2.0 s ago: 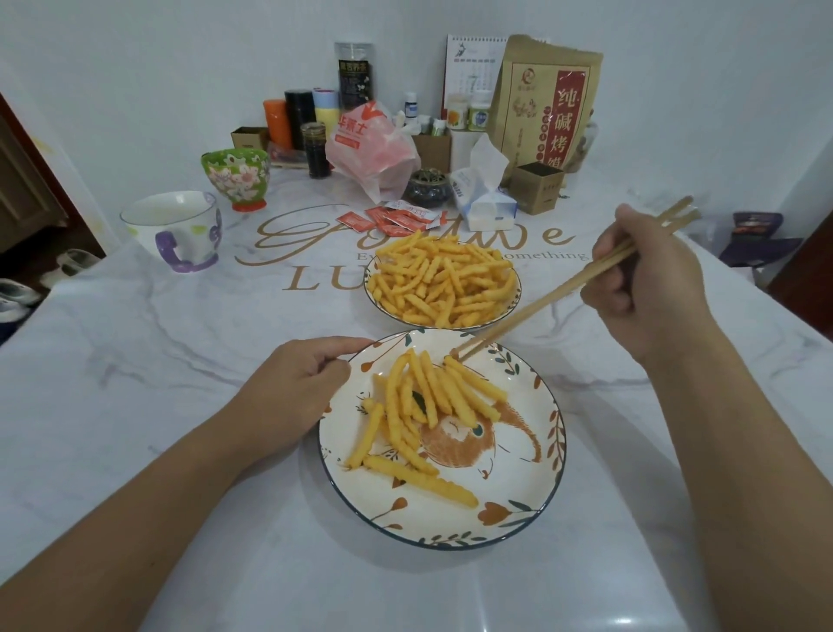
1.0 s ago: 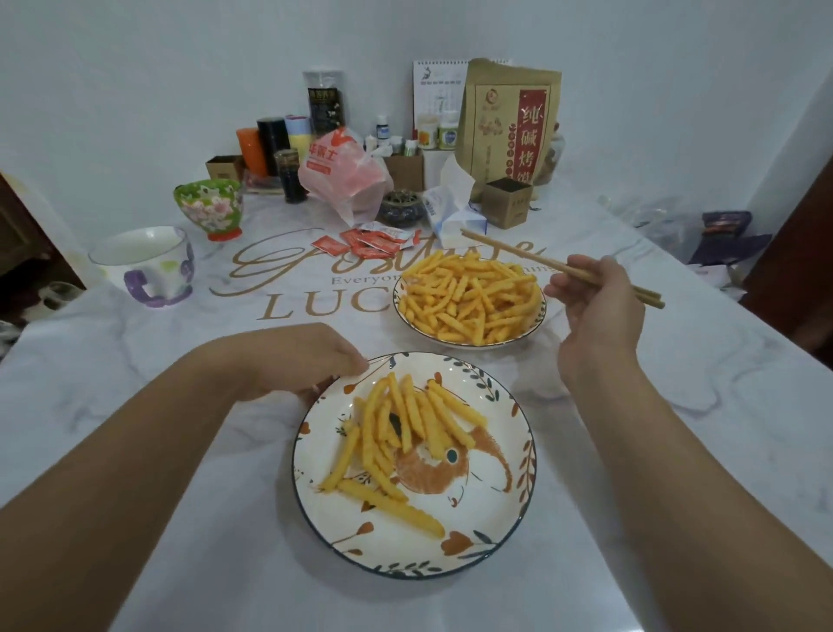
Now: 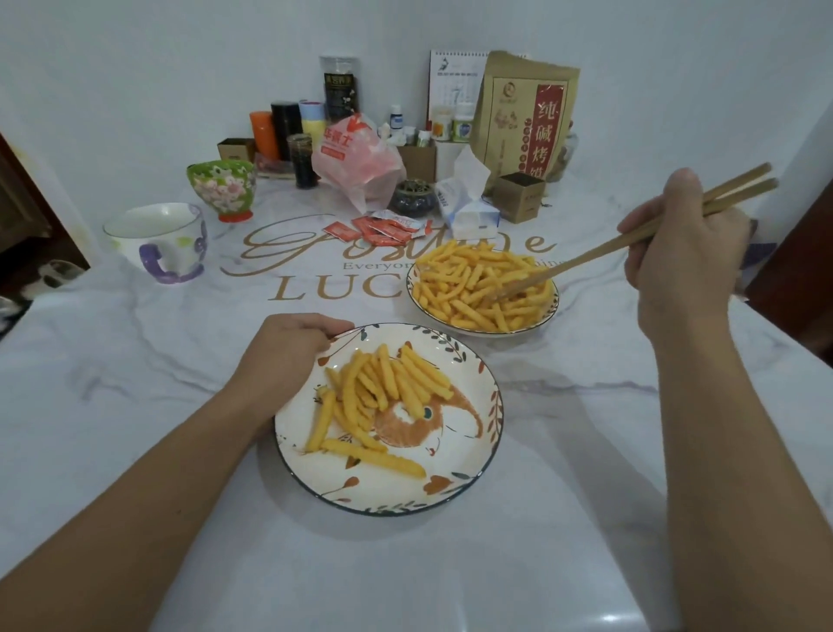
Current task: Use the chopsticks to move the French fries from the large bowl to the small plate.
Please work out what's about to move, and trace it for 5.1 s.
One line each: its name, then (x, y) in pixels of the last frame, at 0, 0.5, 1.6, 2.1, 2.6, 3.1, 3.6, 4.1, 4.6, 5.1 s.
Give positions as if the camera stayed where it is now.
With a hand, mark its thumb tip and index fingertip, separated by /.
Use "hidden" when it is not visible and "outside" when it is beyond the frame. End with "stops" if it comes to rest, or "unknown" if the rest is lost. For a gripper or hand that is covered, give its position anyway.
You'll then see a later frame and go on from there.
pair of wooden chopsticks: (625, 241) (650, 271) (666, 263) (705, 259) (661, 276) (704, 256) (634, 258) (655, 268) (692, 269) (613, 296)
white plate with rabbit and leaf pattern: (389, 418) (451, 425) (452, 423) (456, 425) stops
French fry: hidden hidden hidden hidden (546, 302) (548, 256) (468, 399) stops
French fry: hidden hidden hidden hidden hidden hidden hidden hidden (535, 294) (450, 372)
left hand: (317, 345)/(354, 328) (365, 371)/(399, 343) (353, 367)/(383, 341) (354, 370)/(388, 344) (353, 371)/(389, 346) (356, 370)/(389, 347) (357, 369)/(390, 348) stops
right hand: (685, 175)/(628, 226) (699, 201)/(659, 255) (735, 206)/(672, 250) (764, 202)/(705, 243) (724, 223)/(659, 264) (768, 222)/(708, 246) (674, 177)/(634, 241) (716, 198)/(649, 253) (757, 225)/(694, 255) (648, 221)/(623, 278)

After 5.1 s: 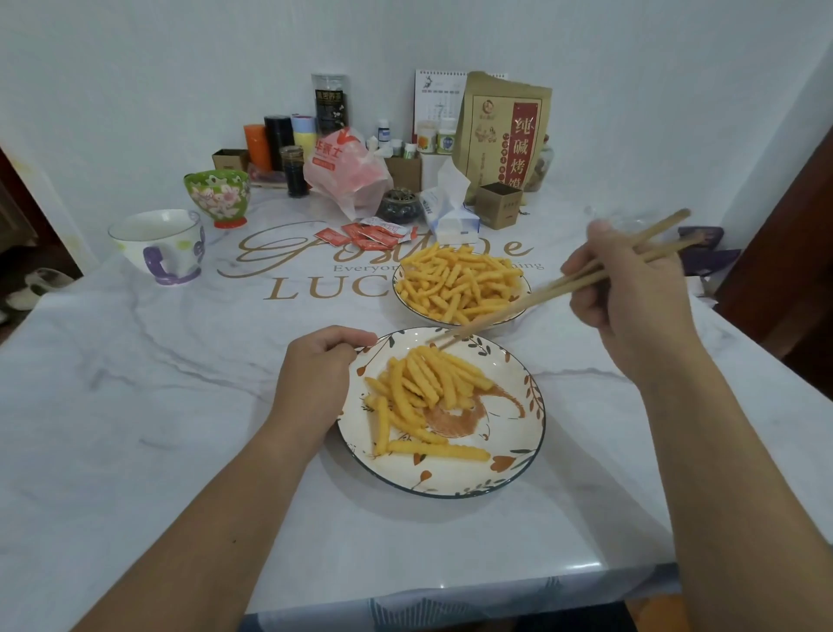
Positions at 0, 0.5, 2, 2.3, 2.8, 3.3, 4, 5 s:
pair of wooden chopsticks: (565, 285) (567, 268) (589, 244) (577, 249) (555, 254) (583, 258) (552, 259) (531, 278)
French fry: hidden (480, 308) (472, 363) stops
French fry: hidden hidden hidden hidden (457, 288) (456, 331) hidden hidden
French fry: hidden hidden hidden hidden hidden hidden (447, 305) (423, 378)
right hand: (593, 221)/(571, 268) (581, 216)/(551, 259) (619, 188)/(581, 229) (604, 197)/(570, 234) (589, 201)/(552, 239) (625, 188)/(595, 236) (569, 204)/(543, 244) (547, 209)/(536, 262)

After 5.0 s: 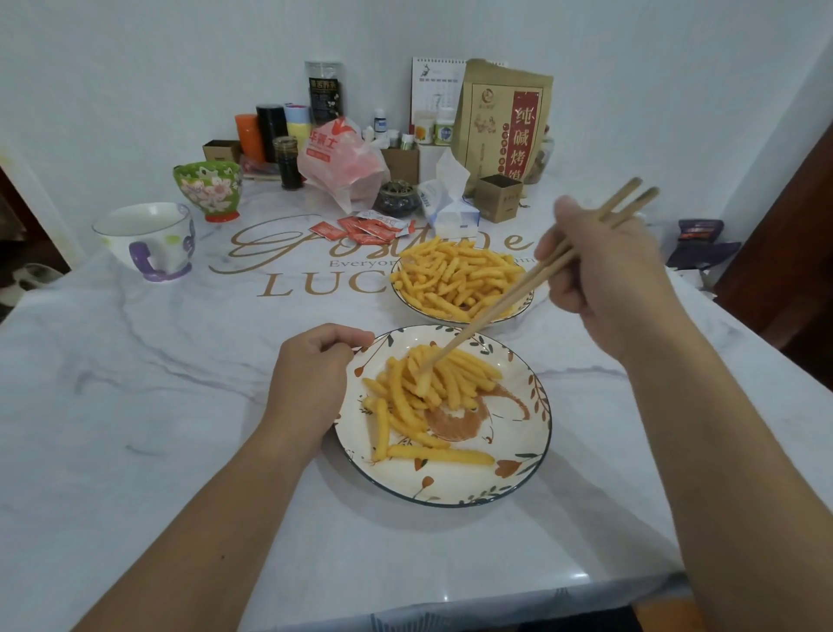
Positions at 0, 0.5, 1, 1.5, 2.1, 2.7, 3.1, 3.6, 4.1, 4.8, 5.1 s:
pair of wooden chopsticks: (539, 275) (562, 249) (533, 262) (565, 262) (575, 250) (499, 240) (485, 243) (559, 278) (601, 256) (600, 266) (620, 263)
French fry: (448, 306) (448, 306) (447, 307) (423, 325) (417, 403) stops
French fry: hidden hidden hidden hidden hidden (411, 268) (416, 268) (429, 340) hidden hidden hidden
right hand: (556, 202)/(545, 258) (589, 194)/(561, 234) (543, 215)/(523, 256) (605, 195)/(572, 247) (608, 203)/(576, 236) (517, 198)/(499, 231) (494, 201)/(482, 240) (605, 217)/(572, 261) (658, 207)/(601, 244) (651, 231)/(598, 256) (676, 238)/(627, 258)

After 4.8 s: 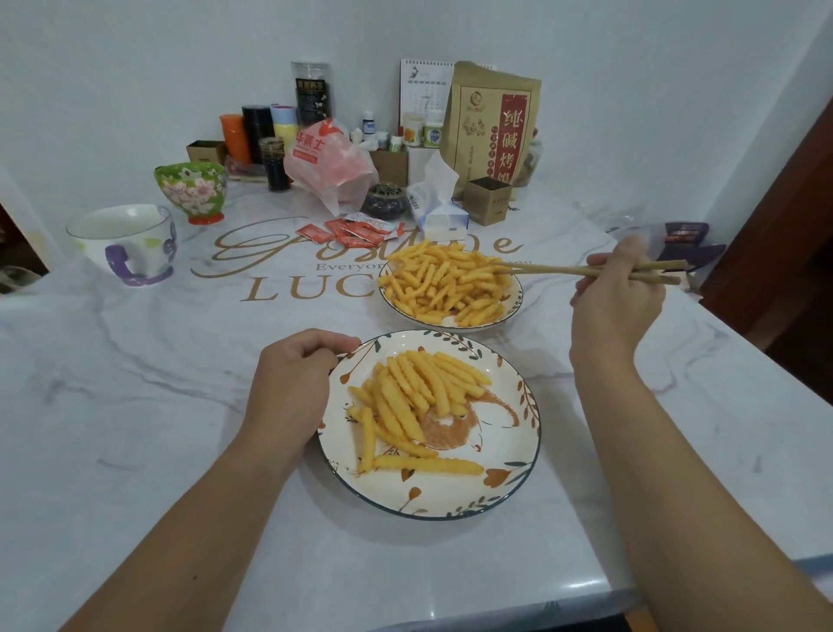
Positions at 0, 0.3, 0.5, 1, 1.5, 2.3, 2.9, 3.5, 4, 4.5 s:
pair of wooden chopsticks: (588, 270) (609, 267) (618, 265) (614, 257) (496, 302) (584, 268) (549, 272) (582, 278) (614, 342) (581, 262)
long French fry: (479, 270) (488, 260) (485, 249) (462, 245) (390, 416) (383, 422) stops
French fry: hidden hidden hidden hidden hidden hidden (447, 285) (449, 262) (444, 356) (461, 369)
left hand: (329, 366)/(362, 349) (328, 364)/(362, 350) (328, 363)/(361, 349) (328, 363)/(361, 348) (319, 349)/(344, 338) (306, 319)/(347, 347) (311, 319)/(350, 347) (310, 320)/(350, 346) (311, 320)/(350, 349) (316, 322)/(354, 350)
right hand: (639, 234)/(587, 260) (664, 242)/(616, 262) (677, 245)/(626, 259) (686, 242)/(641, 255) (533, 242)/(514, 280) (636, 230)/(588, 259) (592, 227)/(551, 260) (628, 272)/(610, 278) (675, 283)/(620, 328) (635, 205)/(583, 251)

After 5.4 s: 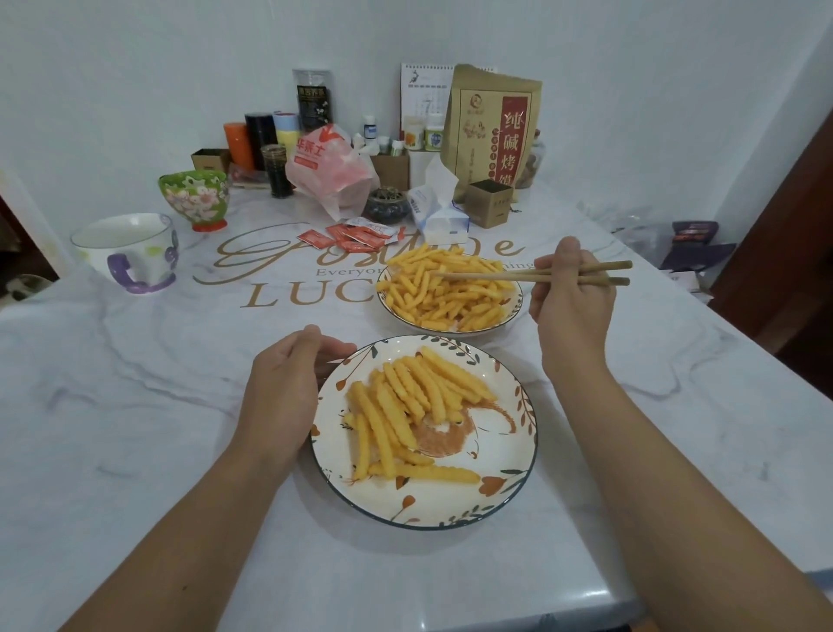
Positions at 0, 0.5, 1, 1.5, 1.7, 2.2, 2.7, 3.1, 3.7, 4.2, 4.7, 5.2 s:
pair of wooden chopsticks: (536, 275) (544, 287) (573, 270) (553, 284) (539, 288) (533, 311) (527, 280) (503, 281) (552, 276) (577, 268) (528, 277) (578, 299)
French fry: (439, 279) (429, 338) (414, 371) (414, 371) (414, 371) hidden hidden hidden hidden hidden hidden hidden
French fry: hidden hidden hidden hidden (439, 310) (422, 387) hidden hidden hidden hidden hidden hidden
curved French fry: hidden hidden hidden hidden hidden hidden hidden (428, 289) (443, 315) (441, 375) stops
French fry: hidden hidden hidden hidden hidden hidden hidden hidden hidden hidden (436, 299) (461, 387)
right hand: (568, 238)/(537, 269) (599, 234)/(581, 265) (618, 232)/(585, 262) (591, 234)/(555, 273) (569, 243)/(533, 279) (565, 247)/(562, 284) (559, 238)/(526, 273) (523, 239)/(501, 277) (603, 227)/(576, 260) (616, 224)/(584, 260) (558, 239)/(521, 271) (599, 242)/(599, 278)

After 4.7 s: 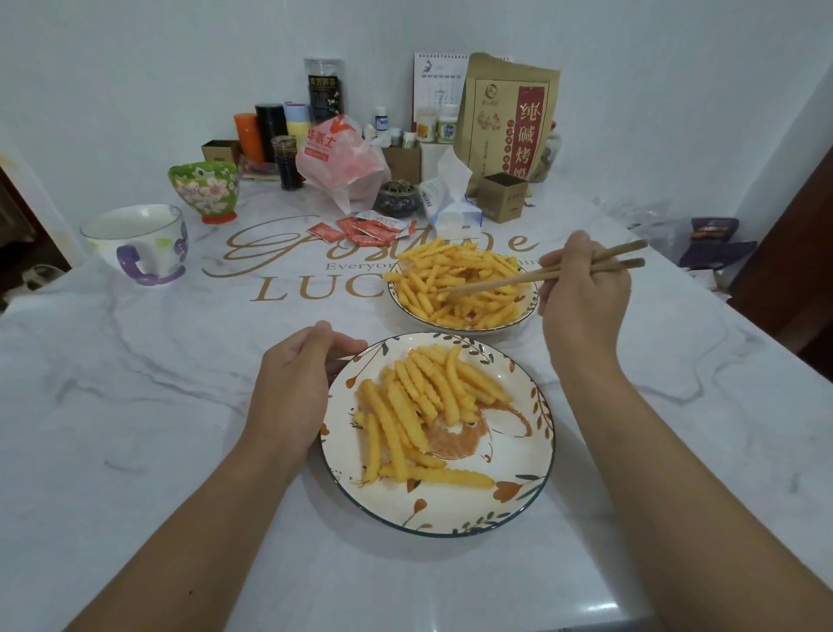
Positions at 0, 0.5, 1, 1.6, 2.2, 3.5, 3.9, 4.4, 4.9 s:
pair of wooden chopsticks: (547, 274) (600, 298) (533, 273) (532, 260) (616, 265) (668, 321) (546, 233) (535, 221) (545, 208)
French fry: (449, 296) (474, 387) (481, 399) (481, 399) (481, 399) hidden hidden hidden hidden
French fry: hidden hidden hidden hidden hidden hidden hidden (437, 283) (448, 449)
right hand: (580, 235)/(540, 267) (623, 239)/(623, 276) (559, 231)/(530, 264) (584, 215)/(539, 251) (667, 218)/(627, 256) (723, 236)/(655, 303) (561, 172)/(533, 227) (581, 150)/(533, 210) (571, 141)/(542, 197)

